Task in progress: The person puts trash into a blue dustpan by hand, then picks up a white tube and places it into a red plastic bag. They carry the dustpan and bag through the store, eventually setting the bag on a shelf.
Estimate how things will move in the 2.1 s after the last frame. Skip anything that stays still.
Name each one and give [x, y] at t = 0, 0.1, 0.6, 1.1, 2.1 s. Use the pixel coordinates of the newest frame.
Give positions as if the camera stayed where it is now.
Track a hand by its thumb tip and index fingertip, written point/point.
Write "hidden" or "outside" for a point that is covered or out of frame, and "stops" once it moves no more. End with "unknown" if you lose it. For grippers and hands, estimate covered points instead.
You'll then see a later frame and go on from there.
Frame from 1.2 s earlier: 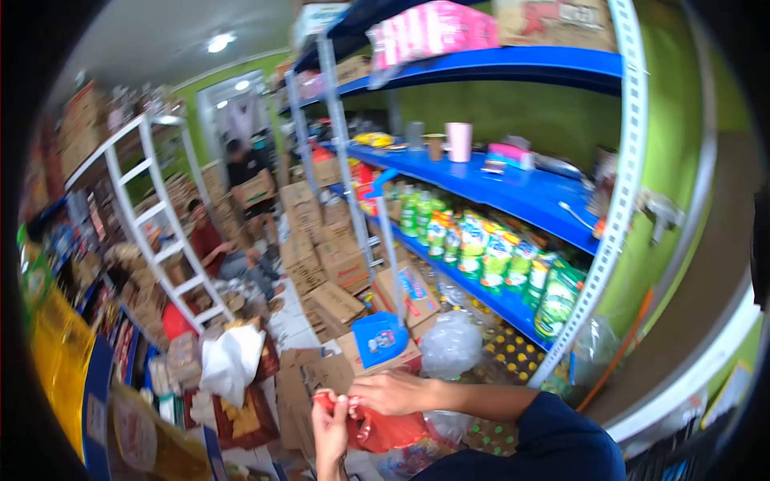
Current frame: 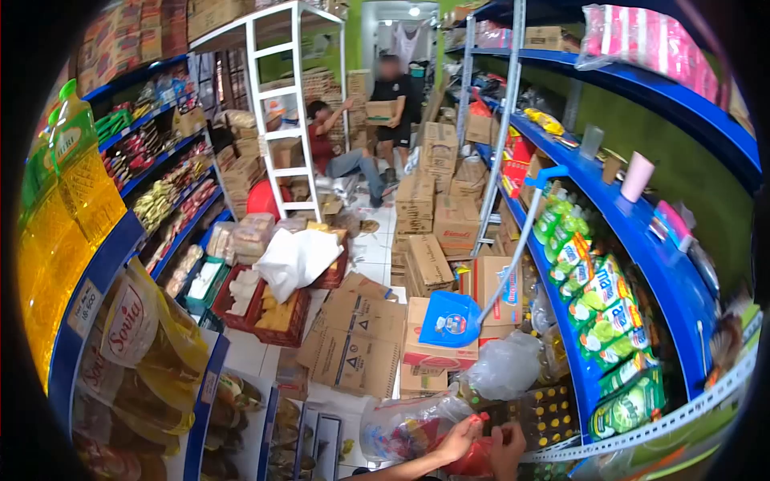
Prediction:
red plastic bag: [478, 456] [462, 437] [545, 394] [690, 259] [620, 291]
left hand: [483, 426]/[485, 420] [507, 423]/[509, 422] [551, 416]/[559, 385] [433, 366]/[441, 357] [480, 394]/[490, 360]
right hand: [483, 431]/[487, 428] [493, 432]/[498, 426] [564, 383]/[559, 382] [713, 223]/[717, 236] [677, 262]/[673, 268]

